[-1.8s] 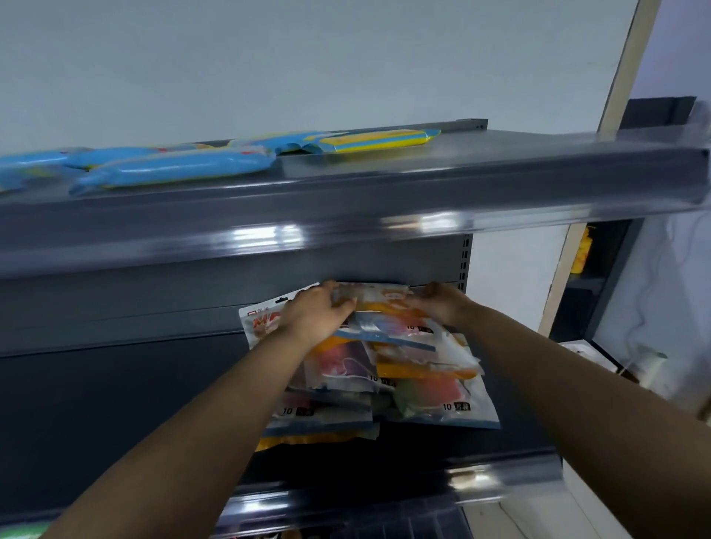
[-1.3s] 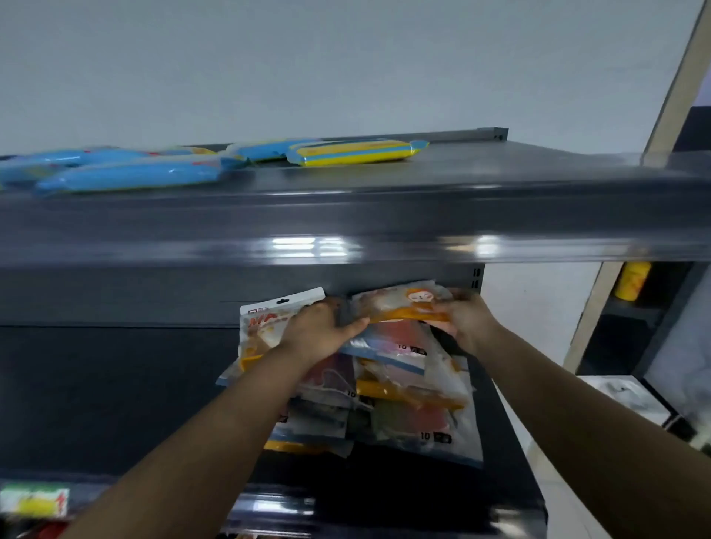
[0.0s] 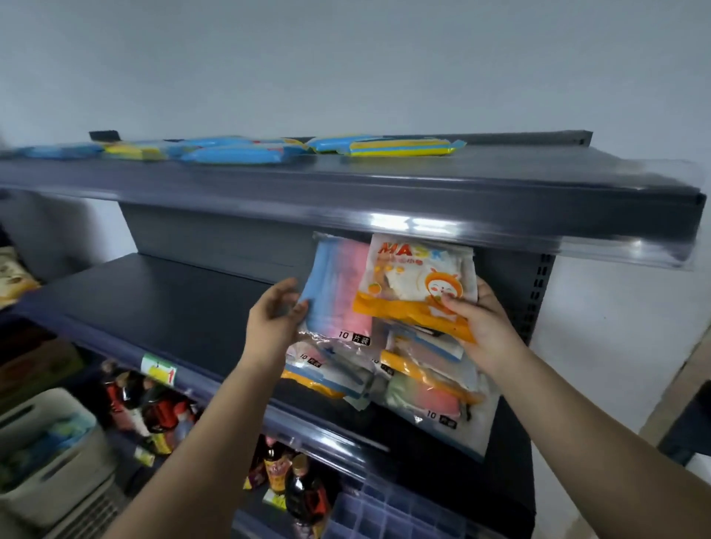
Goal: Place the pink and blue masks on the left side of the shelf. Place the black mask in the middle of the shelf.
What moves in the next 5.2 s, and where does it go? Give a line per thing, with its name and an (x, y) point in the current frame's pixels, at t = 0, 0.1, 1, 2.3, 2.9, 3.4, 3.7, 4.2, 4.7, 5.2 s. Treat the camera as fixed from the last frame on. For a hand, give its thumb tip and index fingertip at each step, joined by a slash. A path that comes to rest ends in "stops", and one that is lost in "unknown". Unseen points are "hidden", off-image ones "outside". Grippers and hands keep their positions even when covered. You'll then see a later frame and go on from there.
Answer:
pink and blue mask pack: (338, 289) (311, 297) outside (37, 278) (87, 279) (98, 270) stops
orange and white cartoon mask pack: (418, 284) (390, 287) (16, 343) (126, 282) (137, 294) (156, 289) (154, 286) stops
left hand: (307, 302)/(301, 283) (280, 312)/(272, 290) outside (4, 281)/outside (62, 284)/(67, 270) (85, 287)/(98, 277) (88, 283)/(102, 272) (100, 276)/(120, 261) (135, 313)/(165, 287) (213, 326)/(241, 297)
right hand: (436, 297)/(445, 274) (408, 300)/(416, 276) (21, 355)/(56, 304) (112, 283)/(145, 263) (105, 294)/(137, 277) (114, 290)/(142, 278) (113, 287)/(140, 272) (112, 282)/(138, 266) (138, 328)/(173, 305) (223, 365)/(264, 335)

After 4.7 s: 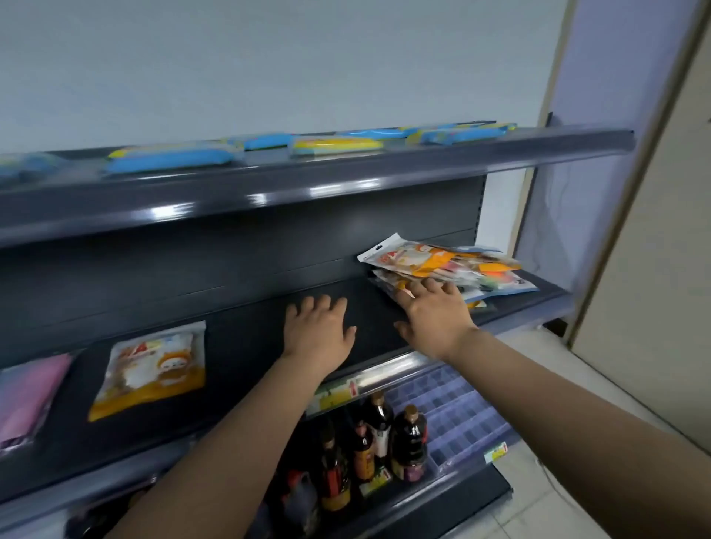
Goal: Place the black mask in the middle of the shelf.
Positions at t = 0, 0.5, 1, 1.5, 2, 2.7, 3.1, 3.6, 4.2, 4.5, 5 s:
orange and white cartoon mask pack with hang tab: (405, 257) (405, 257) (405, 257) (412, 254) (412, 254) (401, 275) (382, 309) (278, 406) (165, 424) (160, 381) (149, 357)
black mask pack: hidden hidden (467, 240) (451, 244) (448, 248) (437, 241) (406, 255) (320, 333) (273, 341) (272, 347) (278, 337)
left hand: (354, 321)/(343, 291) (433, 285)/(418, 263) (432, 259)/(417, 242) (428, 255)/(405, 248) (430, 256)/(400, 261) (401, 297)/(392, 287) (380, 330)/(361, 314) (262, 446)/(216, 430) (124, 475)/(73, 458) (124, 420)/(87, 400) (111, 393)/(94, 369)
right hand: (392, 318)/(394, 289) (482, 292)/(481, 265) (483, 253)/(480, 241) (470, 243)/(465, 244) (466, 245)/(468, 248) (464, 237)/(454, 224) (438, 250)/(423, 228) (359, 325)/(344, 296) (306, 340)/(309, 312) (292, 342)/(311, 309) (250, 359)/(254, 336)

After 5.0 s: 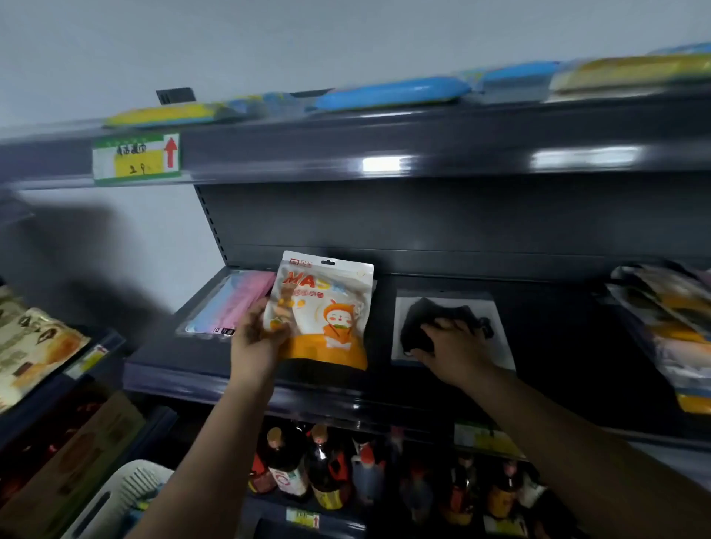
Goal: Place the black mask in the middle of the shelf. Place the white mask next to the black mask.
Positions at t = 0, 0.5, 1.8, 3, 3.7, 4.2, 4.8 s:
orange and white cartoon mask pack with hang tab: (321, 310) (328, 267) (333, 285) stops
black mask pack: (447, 329) (473, 327) stops
left hand: (288, 330)/(281, 303) (301, 291)/(297, 269) (492, 328)/(493, 287) outside outside outside outside
right hand: (410, 345)/(421, 318) (337, 311)/(358, 276) (535, 347)/(540, 313) outside outside outside outside

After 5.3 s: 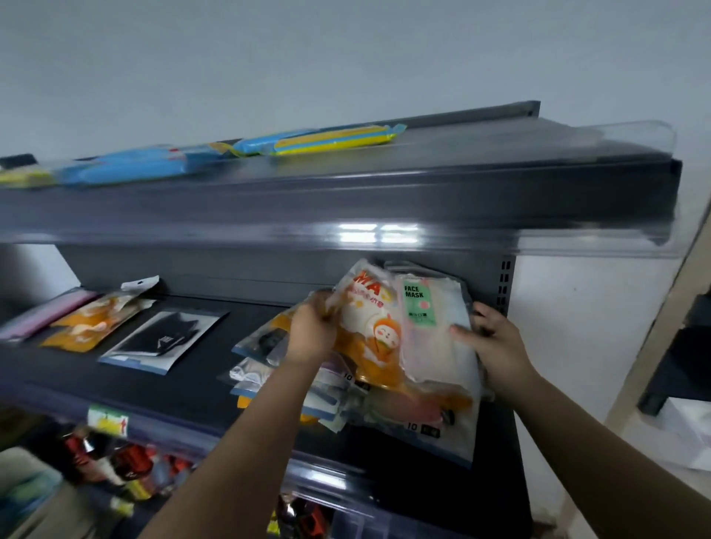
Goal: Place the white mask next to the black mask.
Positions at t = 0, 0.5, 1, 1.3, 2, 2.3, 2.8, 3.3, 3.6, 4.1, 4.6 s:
orange and white cartoon mask pack: (367, 325) (256, 320) outside outside outside (30, 329) (110, 301) (145, 303) (123, 303) (121, 298) (121, 298)
white mask pack with green label: (433, 328) (335, 316) (82, 389) outside (19, 358) (72, 323) (116, 310) (113, 320) (135, 327) (201, 346) (213, 343)
left hand: (339, 301)/(337, 299) (212, 336)/(204, 317) outside outside outside outside (33, 302)/(31, 291) (72, 297)/(87, 297) (79, 295)/(89, 279) (156, 348)/(177, 330) (160, 357)/(181, 337)
right hand: (446, 329)/(468, 304) (344, 318)/(374, 280) (74, 391)/(132, 334) outside/(38, 369) (9, 358)/(62, 329) (62, 322)/(107, 297) (100, 307)/(143, 290) (100, 322)/(125, 308) (116, 326)/(155, 315) (185, 339)/(223, 317) (176, 368)/(209, 340)

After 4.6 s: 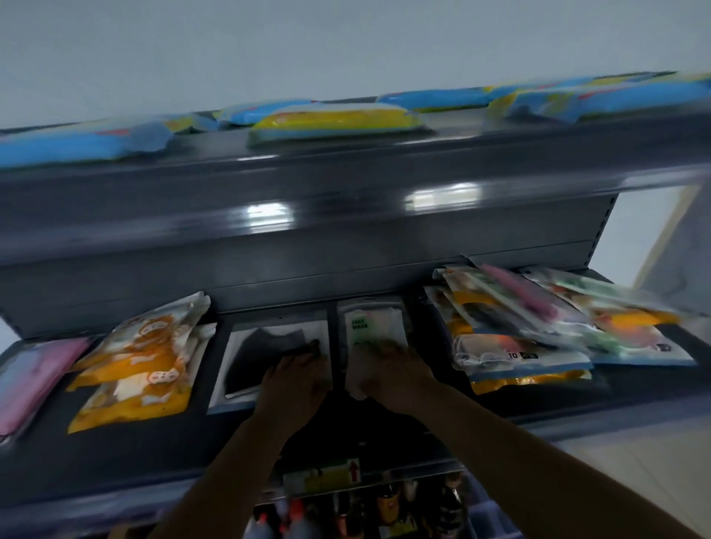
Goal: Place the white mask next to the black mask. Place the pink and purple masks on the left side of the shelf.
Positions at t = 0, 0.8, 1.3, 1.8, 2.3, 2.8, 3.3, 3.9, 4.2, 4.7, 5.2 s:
orange and white cartoon mask pack: (622, 311) (622, 311) (622, 311) (622, 311) (631, 307) (617, 302) (637, 271) (511, 329) (411, 434) (268, 487) (226, 411)
white mask pack with green label: (594, 292) (594, 292) (594, 292) (579, 288) (575, 289) (596, 293) (615, 273) (510, 292) (432, 352) (377, 376) (380, 345)
left hand: (328, 378)/(327, 350) (538, 294)/(528, 266) (596, 290)/(583, 267) (622, 301)/(592, 292) (622, 307)/(584, 291) (617, 307)/(571, 286) (617, 289)/(597, 261) (500, 360)/(458, 332) (387, 479)/(344, 455) outside/(169, 526) (191, 452)/(146, 427)
right hand: (359, 383)/(366, 344) (577, 311)/(574, 282) (627, 291)/(621, 273) (616, 300)/(604, 281) (625, 292)/(604, 277) (638, 288)/(634, 279) (656, 278)/(662, 276) (556, 296)/(552, 282) (478, 357)/(478, 335) (419, 382)/(420, 350) (332, 359)/(338, 318)

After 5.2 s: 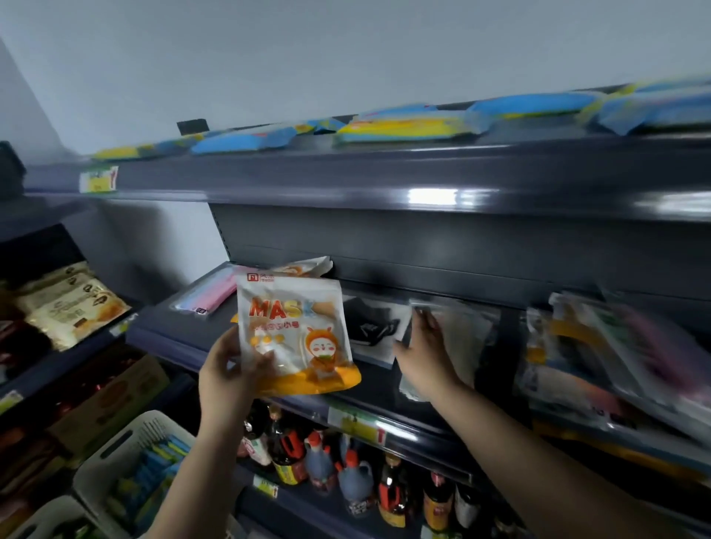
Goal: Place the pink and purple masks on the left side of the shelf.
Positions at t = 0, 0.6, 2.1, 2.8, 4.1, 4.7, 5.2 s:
orange and white cartoon mask pack: (297, 335) (302, 291) (297, 273) stops
white mask pack with green label: (450, 345) (440, 355) stops
pink and purple mask pack: (661, 342) (661, 342) (661, 342) (661, 342) (684, 360) (684, 368) outside
left hand: (270, 351)/(252, 324) (269, 321)/(253, 290) (261, 276)/(271, 262) (379, 333)/(396, 301) (681, 374)/(658, 350) (706, 403)/(652, 352) (682, 381)/(608, 336)
right hand: (393, 335)/(414, 305) (308, 319)/(328, 288) (271, 278)/(293, 260) (391, 354)/(415, 317) outside outside outside

